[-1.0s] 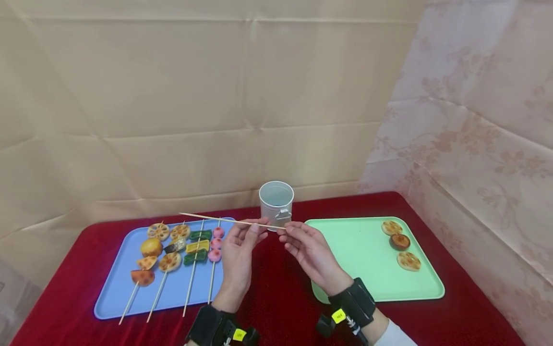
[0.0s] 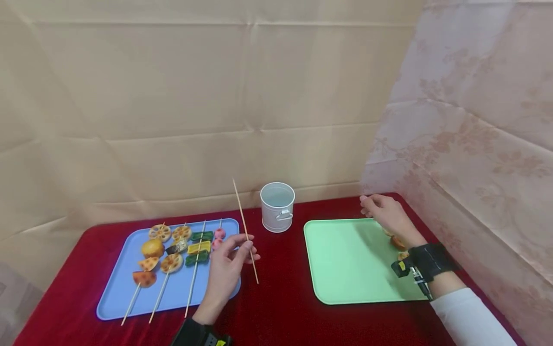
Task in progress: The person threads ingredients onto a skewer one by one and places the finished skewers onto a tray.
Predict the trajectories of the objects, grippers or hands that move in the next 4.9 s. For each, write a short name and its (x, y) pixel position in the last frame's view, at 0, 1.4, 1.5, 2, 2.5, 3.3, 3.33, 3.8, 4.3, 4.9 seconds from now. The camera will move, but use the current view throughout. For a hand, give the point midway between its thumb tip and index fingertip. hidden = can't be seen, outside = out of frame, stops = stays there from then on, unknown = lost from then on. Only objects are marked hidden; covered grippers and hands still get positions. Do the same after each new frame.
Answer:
thin wooden skewer: (245, 231) (251, 241) (251, 241) (252, 243) (256, 244) (267, 252) (267, 252) (270, 254) (270, 253) (265, 252)
lotus root slice: (388, 232) (388, 227) (388, 226) (371, 216) (343, 207) (313, 208) (313, 208) (311, 209) (306, 212) (294, 222)
left hand: (254, 240) (254, 247) (254, 247) (255, 248) (258, 252) (265, 260) (265, 260) (266, 262) (265, 261) (262, 258)
right hand: (362, 203) (387, 227) (385, 226) (370, 213) (344, 202) (317, 203) (317, 203) (314, 204) (309, 208) (298, 218)

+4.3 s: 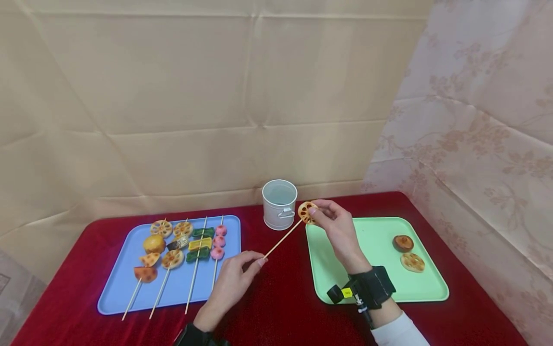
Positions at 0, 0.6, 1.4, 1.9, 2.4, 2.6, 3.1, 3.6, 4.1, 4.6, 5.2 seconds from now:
lotus root slice: (308, 212) (295, 222) (269, 246) stops
round brown mushroom cap: (403, 243) (403, 243) (403, 243) (403, 243) (403, 243) (403, 243) (403, 243) (402, 243) (402, 243) (402, 243) (379, 231)
right hand: (311, 207) (300, 217) (274, 242) (288, 229) (338, 210) (358, 210) (398, 217) (398, 232) (399, 235) (399, 239) (380, 231)

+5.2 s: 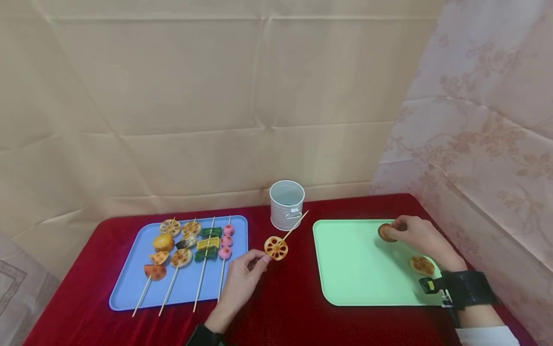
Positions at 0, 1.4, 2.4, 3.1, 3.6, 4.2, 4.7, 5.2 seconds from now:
round brown mushroom cap: (388, 233) (318, 213) (309, 210) (305, 214) (296, 220) (293, 224) (287, 233) (288, 232)
right hand: (388, 233) (316, 206) (311, 206) (308, 209) (300, 216) (295, 222) (290, 229) (294, 225)

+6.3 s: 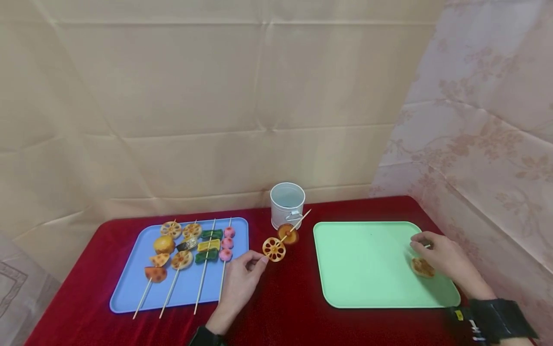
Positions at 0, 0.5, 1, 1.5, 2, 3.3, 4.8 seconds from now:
lotus root slice: (423, 267) (421, 267) (420, 266) (409, 256) (366, 232) (322, 207) (304, 222)
right hand: (411, 242) (415, 258) (414, 262) (400, 252) (361, 227) (324, 201) (306, 216)

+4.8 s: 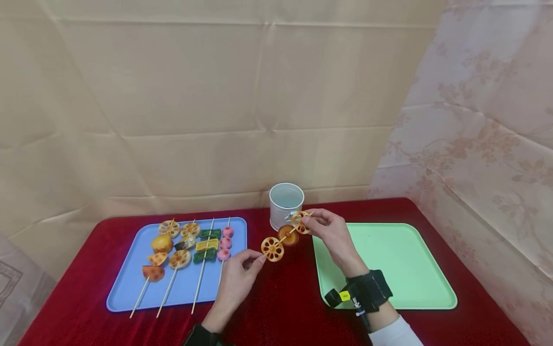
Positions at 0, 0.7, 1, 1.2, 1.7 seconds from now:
thin wooden skewer: (273, 249) (274, 249) (275, 252) (272, 252) (228, 241)
lotus root slice: (272, 249) (273, 250) (273, 254) (270, 253) (227, 243)
round brown mushroom cap: (289, 235) (288, 236) (287, 240) (286, 240) (240, 226)
lotus root slice: (302, 222) (300, 223) (299, 225) (299, 226) (251, 208)
left hand: (265, 257) (264, 258) (264, 263) (263, 263) (221, 254)

